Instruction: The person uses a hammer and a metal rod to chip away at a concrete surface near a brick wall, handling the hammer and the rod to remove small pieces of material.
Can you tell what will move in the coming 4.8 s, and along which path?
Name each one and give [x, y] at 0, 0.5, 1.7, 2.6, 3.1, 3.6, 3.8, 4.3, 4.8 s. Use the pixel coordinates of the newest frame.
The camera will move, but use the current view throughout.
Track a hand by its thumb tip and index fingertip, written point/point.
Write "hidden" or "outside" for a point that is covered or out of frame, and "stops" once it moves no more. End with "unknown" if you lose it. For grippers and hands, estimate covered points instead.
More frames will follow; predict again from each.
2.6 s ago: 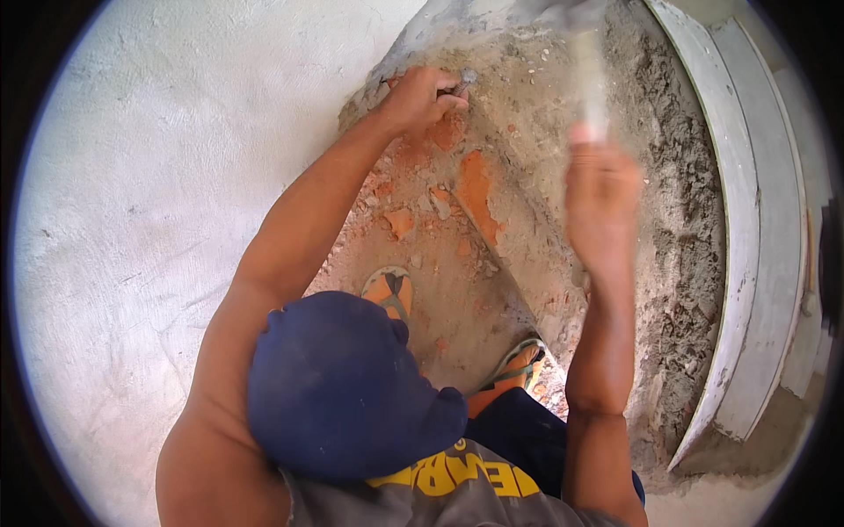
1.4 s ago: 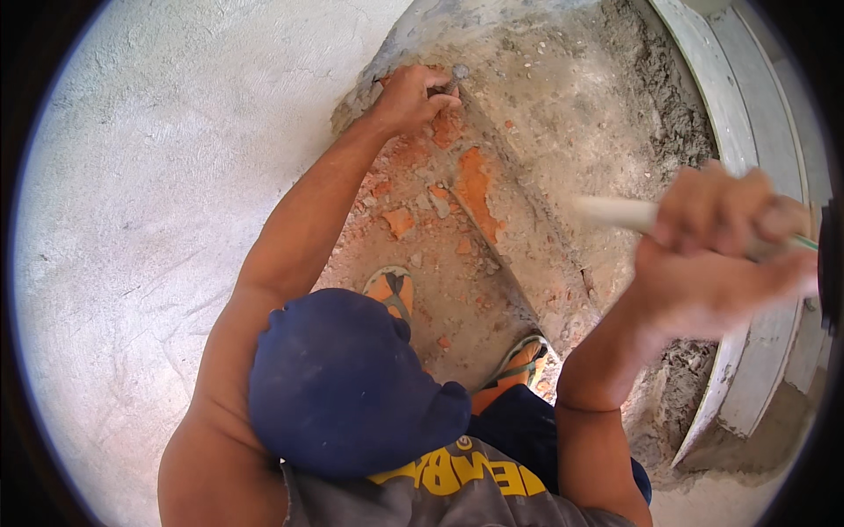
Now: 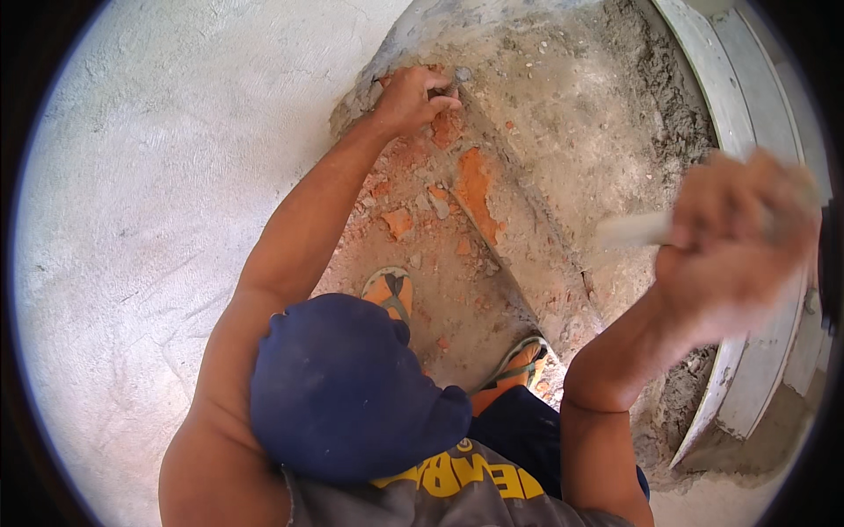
claw hammer with white handle: [778, 221] [781, 234] [531, 118] [544, 130] [515, 126] [516, 124] [600, 77] [650, 71] [689, 75]
right hand: [807, 204]/[743, 192] [787, 187]/[750, 205] [529, 151]/[528, 185] [552, 151]/[543, 169] [542, 151]/[536, 176] [538, 147]/[535, 172] [585, 117]/[567, 160] [632, 109]/[607, 143] [659, 115]/[623, 132]

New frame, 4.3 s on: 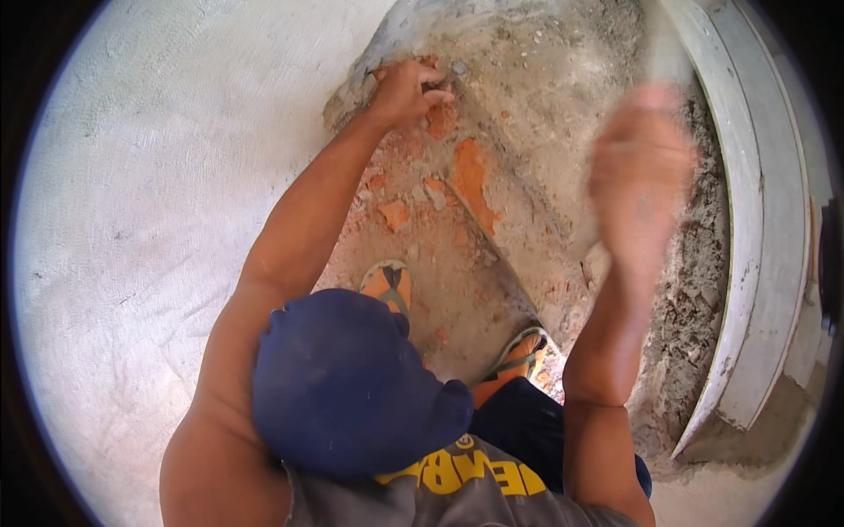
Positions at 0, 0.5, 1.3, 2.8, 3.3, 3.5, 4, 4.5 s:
claw hammer with white handle: [663, 63] [703, 70] [654, 112] [677, 33] [798, 236] [496, 122] [506, 123] [517, 111]
metal rod chisel: [448, 79] [453, 76] [416, 81] [445, 86] [442, 95] [444, 96] [446, 96] [453, 90]
left hand: [450, 94]/[442, 91] [455, 94]/[444, 84] [441, 93]/[433, 95] [458, 103]/[452, 101] [455, 108]/[452, 108] [453, 110]/[450, 107] [454, 106]/[451, 104] [462, 110]/[457, 103]
right hand: [645, 101]/[619, 134] [672, 108]/[635, 124] [653, 152]/[604, 156] [670, 79]/[650, 109] [792, 187]/[736, 173] [531, 148]/[542, 161] [528, 146]/[537, 159] [522, 143]/[539, 167]

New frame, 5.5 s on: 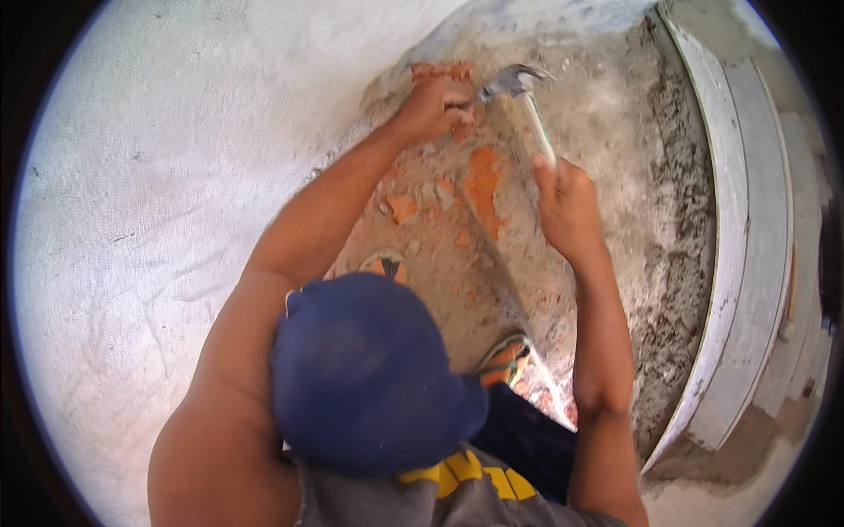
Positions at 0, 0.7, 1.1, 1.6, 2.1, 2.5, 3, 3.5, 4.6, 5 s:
claw hammer with white handle: [539, 132] [664, 177] [662, 179] [646, 173] [628, 169] [600, 155] [635, 156] [618, 154] [724, 187] [765, 232]
metal rod chisel: [472, 103] [377, 147] [391, 144] [391, 143] [398, 103] [429, 98] [445, 102] [448, 96] [504, 92] [519, 86]
left hand: [473, 119]/[467, 113] [408, 141]/[409, 143] [410, 144]/[411, 144] [419, 148]/[423, 147] [421, 112]/[419, 119] [448, 113]/[448, 115] [451, 116]/[454, 120] [449, 112]/[451, 119] [508, 99]/[502, 104] [518, 100]/[508, 101]
right hand: [544, 156]/[547, 190] [647, 187]/[615, 213] [647, 182]/[618, 209] [628, 174]/[602, 199] [613, 174]/[588, 198] [601, 181]/[580, 182] [614, 163]/[589, 163] [589, 160]/[564, 163] [689, 192]/[654, 203] [765, 188]/[728, 189]

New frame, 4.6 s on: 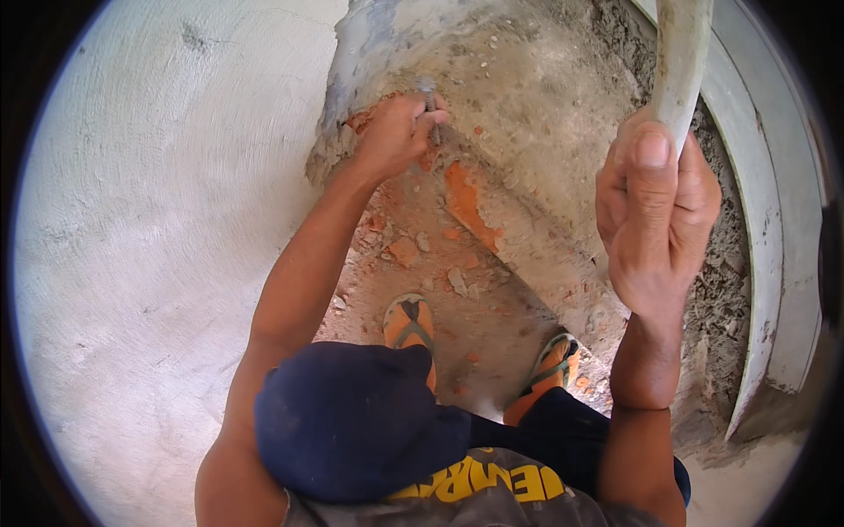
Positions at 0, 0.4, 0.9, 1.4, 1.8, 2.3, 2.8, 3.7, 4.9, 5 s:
claw hammer with white handle: [675, 92] [755, 132] [800, 170] [785, 199] [815, 200] hidden hidden [658, 88] [647, 147] [487, 141]
metal rod chisel: [431, 105] [443, 91] [452, 95] [432, 112] [420, 130] [432, 119] [436, 115] [389, 125] [431, 125] [428, 127]
left hand: [437, 111]/[436, 117] [449, 106]/[442, 110] [463, 112]/[454, 115] [451, 127]/[445, 127] [439, 137]/[436, 141] [445, 129]/[440, 134] [450, 128]/[447, 128] [394, 139]/[394, 148] [439, 140]/[436, 142] [442, 140]/[438, 142]
right hand: [625, 128]/[595, 162] [722, 60]/[673, 94] [780, 94]/[744, 141] [776, 169]/[721, 157] [735, 149]/[654, 176] [809, 192]/[738, 151] [785, 212]/[714, 240] [633, 121]/[619, 174] [577, 171]/[556, 182] [507, 167]/[521, 179]

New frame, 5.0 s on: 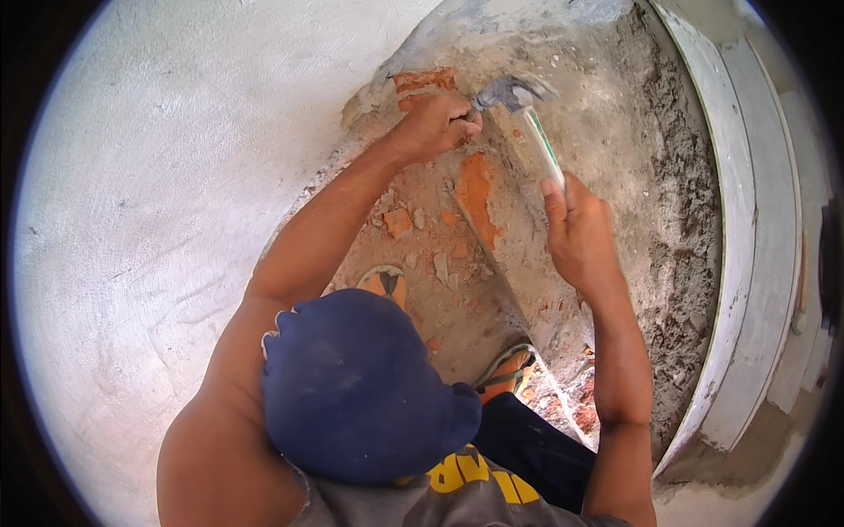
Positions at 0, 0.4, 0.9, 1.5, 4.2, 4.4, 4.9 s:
claw hammer with white handle: [543, 149] [599, 167] [547, 151] [599, 125] [788, 270] [552, 145] [552, 145]
right hand: [556, 178]/[559, 193] [602, 191]/[583, 199] [629, 189]/[608, 211] [603, 158]/[593, 184] [774, 217]/[740, 242] [551, 175]/[554, 203] [553, 174]/[551, 208]

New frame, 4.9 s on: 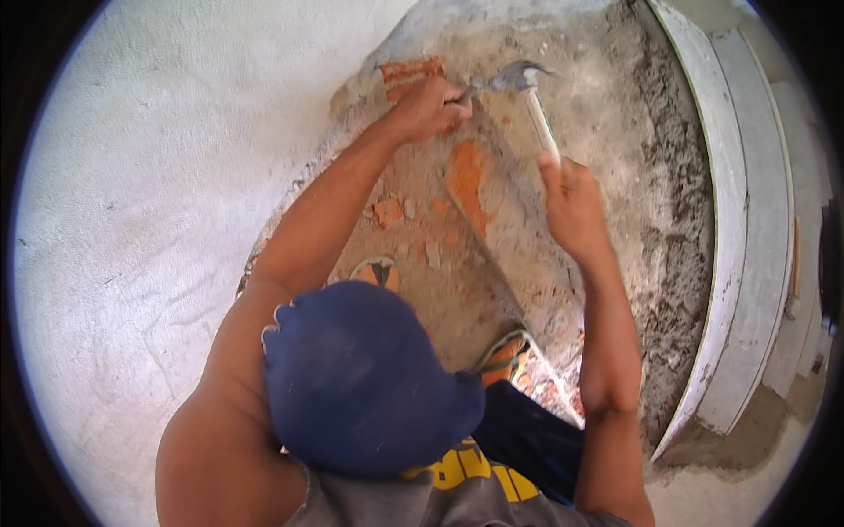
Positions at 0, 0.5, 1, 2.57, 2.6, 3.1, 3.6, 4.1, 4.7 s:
claw hammer with white handle: [542, 129] [545, 124] [524, 122] [744, 185] [646, 145] [571, 131] [545, 145] [545, 158] [594, 146]
metal rod chisel: [466, 95] [471, 93] [459, 92] [469, 106] [469, 106] [467, 104] [473, 111] [471, 114] [472, 122]
left hand: [468, 109]/[462, 115] [476, 108]/[471, 113] [458, 111]/[455, 114] [468, 120]/[469, 124] [472, 121]/[472, 124] [470, 115]/[471, 120] [476, 121]/[473, 126] [478, 127]/[478, 130] [473, 133]/[469, 135]
right hand: [544, 158]/[543, 192] [542, 151]/[541, 187] [526, 151]/[532, 181] [665, 165]/[632, 177] [610, 165]/[594, 179] [569, 166]/[576, 189] [559, 168]/[567, 194] [563, 187]/[562, 211] [575, 190]/[574, 211]

